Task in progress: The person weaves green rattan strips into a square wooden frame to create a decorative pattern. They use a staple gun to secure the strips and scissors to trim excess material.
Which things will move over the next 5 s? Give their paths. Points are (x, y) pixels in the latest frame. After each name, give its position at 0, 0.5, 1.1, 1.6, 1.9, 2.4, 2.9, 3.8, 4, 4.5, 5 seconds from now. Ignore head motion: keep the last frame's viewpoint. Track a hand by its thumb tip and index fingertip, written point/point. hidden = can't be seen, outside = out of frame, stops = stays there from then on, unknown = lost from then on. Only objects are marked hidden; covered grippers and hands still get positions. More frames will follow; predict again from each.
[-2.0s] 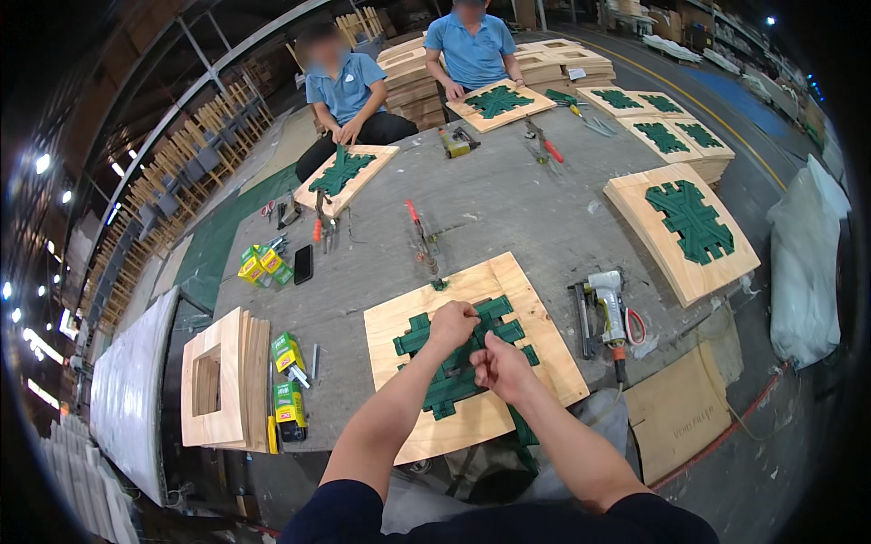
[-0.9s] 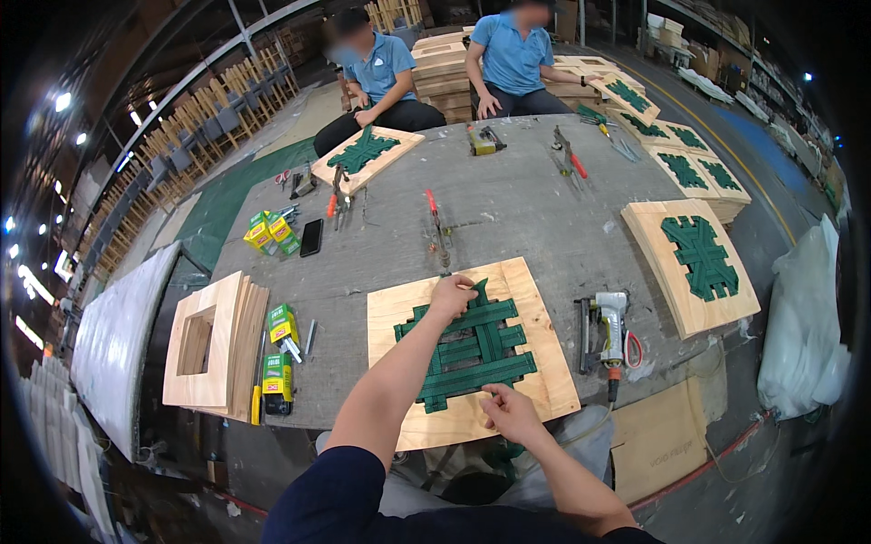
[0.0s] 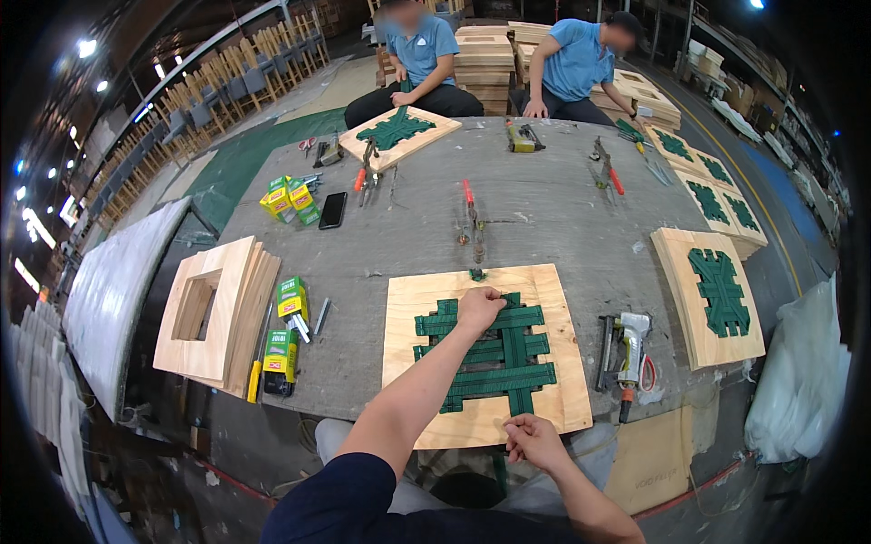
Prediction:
silver pneumatic staple gun: (627, 350) (627, 350) (627, 350) (627, 350) (627, 350) (627, 350) (627, 350) (629, 348) (628, 341) (537, 315) (532, 317)
left hand: (506, 301)/(500, 297) (501, 298)/(498, 300) (498, 300)/(497, 297) (496, 297)/(492, 291) (509, 325)/(508, 302) (509, 325)/(507, 301) (509, 323)/(506, 298) (517, 322)/(512, 298) stops
right hand: (506, 427)/(504, 427) (534, 320)/(535, 318) (517, 304)/(518, 298) (511, 294)/(513, 293) (517, 289)/(519, 286) (512, 295)/(515, 292) (510, 295)/(514, 291) (630, 342)/(641, 343) (623, 323)/(631, 323) (521, 288)/(530, 288) (516, 294)/(525, 291)

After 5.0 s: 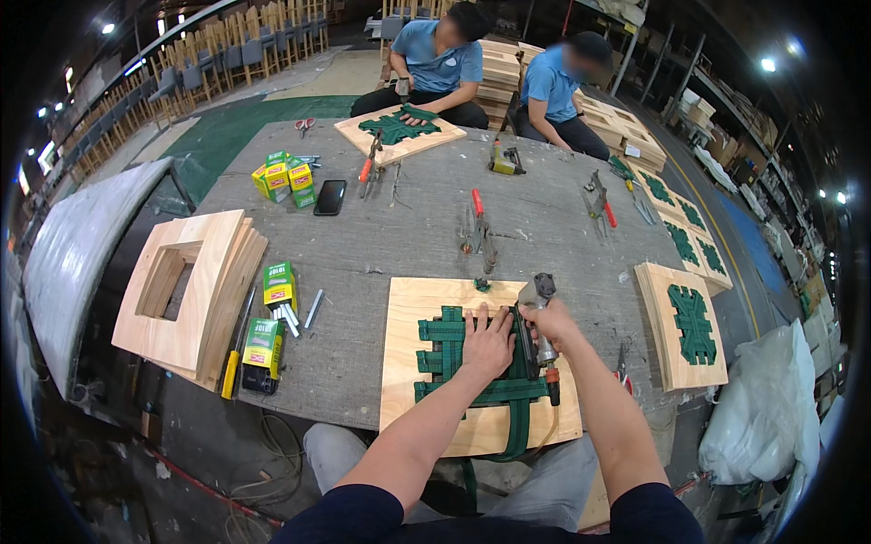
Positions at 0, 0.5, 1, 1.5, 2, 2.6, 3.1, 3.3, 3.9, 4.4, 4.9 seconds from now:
long green webbing strap: (519, 416) (518, 414) (518, 414) (518, 415) (511, 410) (507, 431) (519, 454) (519, 460) (520, 440) (520, 445) (520, 452)
silver pneumatic staple gun: (540, 329) (535, 327) (530, 329) (534, 330) (540, 327) (603, 354) (612, 361) stops
left hand: (513, 334)/(509, 310) (507, 334)/(505, 315) (503, 334)/(502, 317) (502, 334)/(500, 318) (490, 323)/(492, 307) (489, 465)/(479, 441) (526, 493)/(522, 503) (531, 522)/(517, 530) (501, 445)/(531, 411) (502, 442)/(532, 417) (502, 443)/(529, 424)
right hand: (519, 306)/(525, 304) (515, 306)/(521, 305) (510, 308)/(515, 308) (514, 309)/(521, 307) (520, 301)/(526, 302) (597, 340)/(603, 342) (533, 435)/(514, 448) (523, 417)/(498, 425) (516, 438)/(508, 446) (517, 457)/(507, 465) (518, 466)/(509, 476)

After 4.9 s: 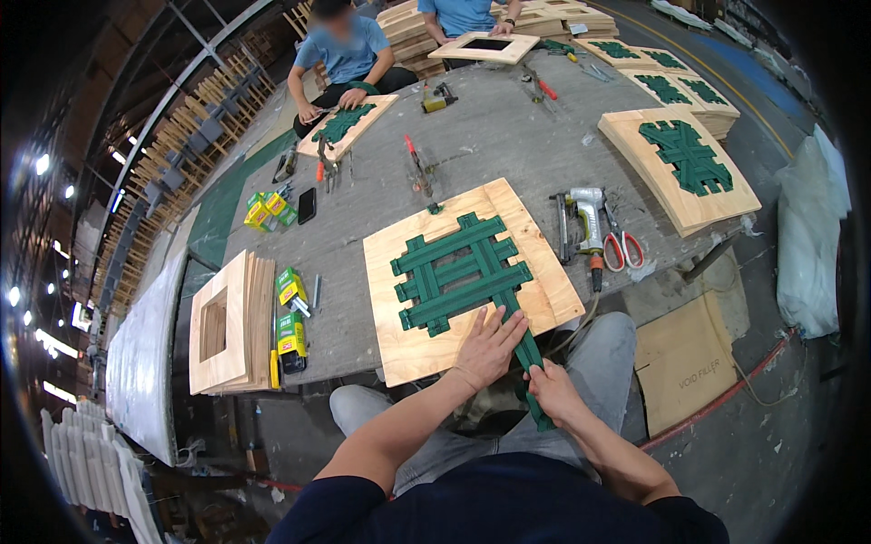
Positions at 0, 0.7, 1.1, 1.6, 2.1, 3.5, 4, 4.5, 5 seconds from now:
long green webbing strap: (528, 351) (528, 354) (524, 332) (527, 326) (531, 328) (538, 325) (536, 322) (532, 320) (513, 323)
silver pneumatic staple gun: (587, 223) (587, 223) (587, 223) (587, 223) (586, 225) (524, 326) (510, 331) (522, 337) (553, 336)
left hand: (509, 347)/(526, 319) (509, 354)/(525, 325) (523, 364)/(522, 354) (534, 347)/(543, 345) (544, 350)/(540, 330) (542, 340)/(537, 326) (542, 343)/(536, 330) (542, 343)/(538, 334) (509, 312)/(518, 322)
right hand: (530, 367)/(526, 380) (532, 368)/(531, 379) (529, 358)/(529, 370) (531, 363)/(535, 368) (594, 231)/(614, 229) (531, 329)/(537, 313) (518, 332)/(526, 318) (526, 335)/(535, 319) (547, 324)/(559, 308)

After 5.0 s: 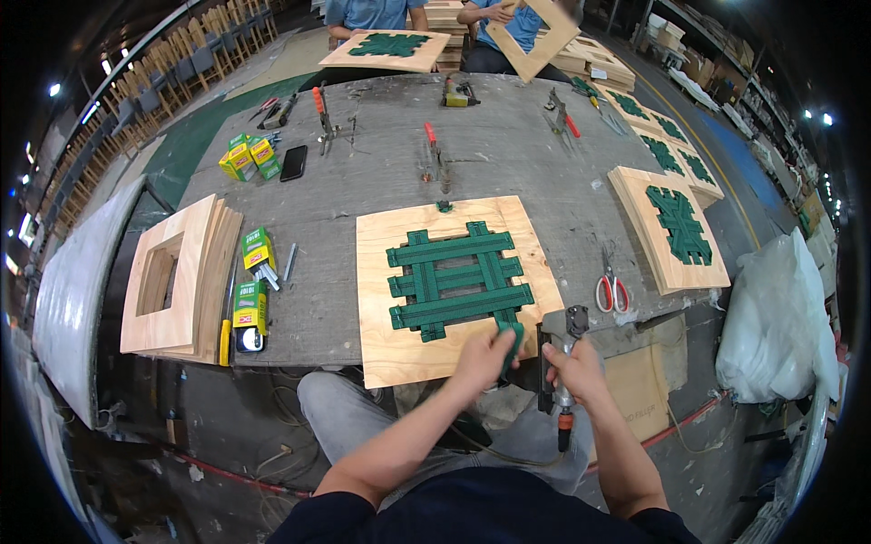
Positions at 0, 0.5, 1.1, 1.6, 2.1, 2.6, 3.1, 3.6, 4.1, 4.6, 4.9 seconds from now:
long green webbing strap: (512, 341) (485, 344) (487, 344) (486, 343) (483, 362) (501, 326) (492, 348) (481, 349) (475, 347) (453, 351) (445, 369)
silver pneumatic staple gun: (565, 363) (542, 350) (539, 350) (527, 353) (569, 323) (576, 290) stops
red-handled scissors: (611, 284) (611, 284) (611, 284) (611, 284) (611, 284) (611, 284) (611, 279) (560, 324) (553, 328) (581, 299) (636, 288)
left hand: (511, 330)/(515, 341) (498, 284)/(509, 293) (496, 283)/(508, 293) (495, 281)/(506, 292) (499, 311)/(493, 314) (504, 338)/(497, 337) (501, 324)/(494, 325) (494, 289)/(501, 300) (487, 293)/(493, 303) (450, 324)/(457, 323) (440, 362)/(442, 348)
right hand: (543, 348)/(553, 335) (521, 342)/(532, 330) (520, 345)/(529, 331) (509, 350)/(517, 333) (556, 295)/(556, 301) (578, 284)/(586, 289) (607, 291)/(615, 269) (558, 341)/(560, 315) (545, 337)/(538, 317) (563, 312)/(571, 290) (627, 293)/(640, 276)

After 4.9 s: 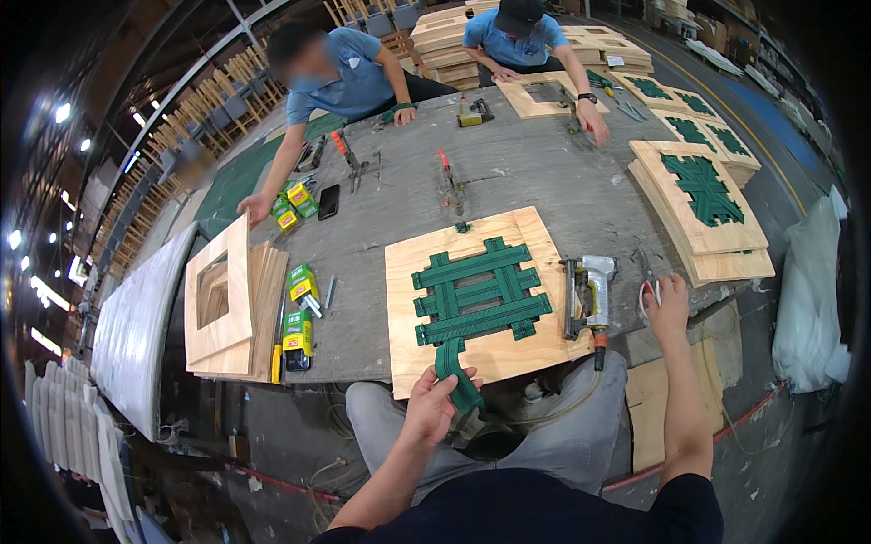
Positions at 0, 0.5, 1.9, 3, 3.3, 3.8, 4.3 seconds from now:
long green webbing strap: (459, 381) (476, 359) (497, 369) (485, 328) (495, 337) stops
left hand: (453, 375)/(457, 362) (455, 305)/(459, 299) (481, 282)/(477, 282) (459, 256)/(458, 259) (464, 256)/(465, 263) (462, 265)/(459, 262) (461, 268)/(458, 263)
right hand: (648, 292)/(659, 273) (488, 398)/(486, 395) (509, 277)/(487, 286) (492, 339)/(488, 338) (481, 263)/(482, 258) (477, 268)/(476, 262) (471, 263)/(472, 260)

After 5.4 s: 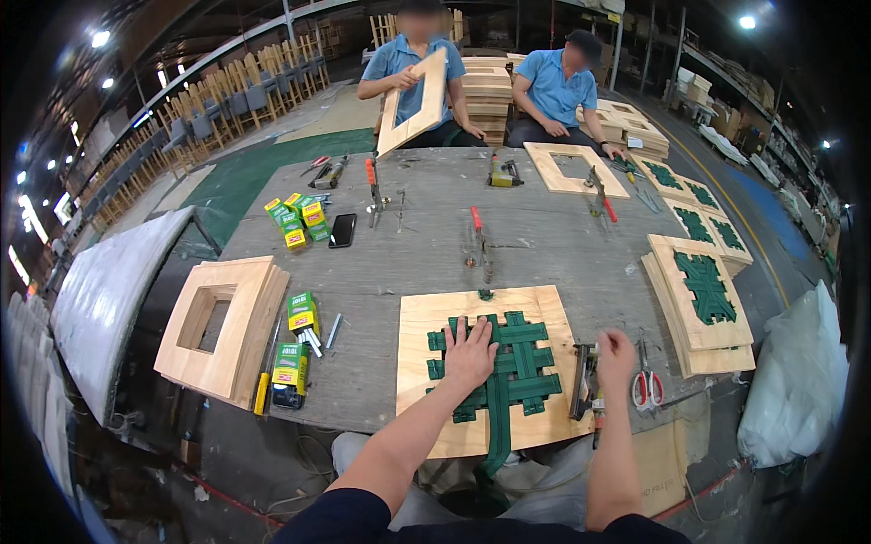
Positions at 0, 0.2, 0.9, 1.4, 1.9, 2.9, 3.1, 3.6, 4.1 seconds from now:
silver pneumatic staple gun: (589, 379) (611, 385) (594, 362) (524, 335) (520, 336) (513, 339) (516, 339) (526, 334) (577, 335)
left hand: (498, 344)/(490, 320) (508, 342)/(500, 317) (508, 340)/(501, 317) (506, 339)/(501, 318) (503, 339)/(499, 320) (497, 336)/(493, 333) (498, 337)/(494, 333) (488, 331)/(487, 328) (491, 480)/(488, 463)
right hand: (597, 333)/(597, 333) (613, 380)/(625, 381) (587, 332)/(592, 332) (506, 306)/(513, 313) (503, 310)/(509, 315) (493, 316)/(501, 321) (498, 315)/(506, 320) (504, 310)/(514, 314) (568, 316)/(585, 323)

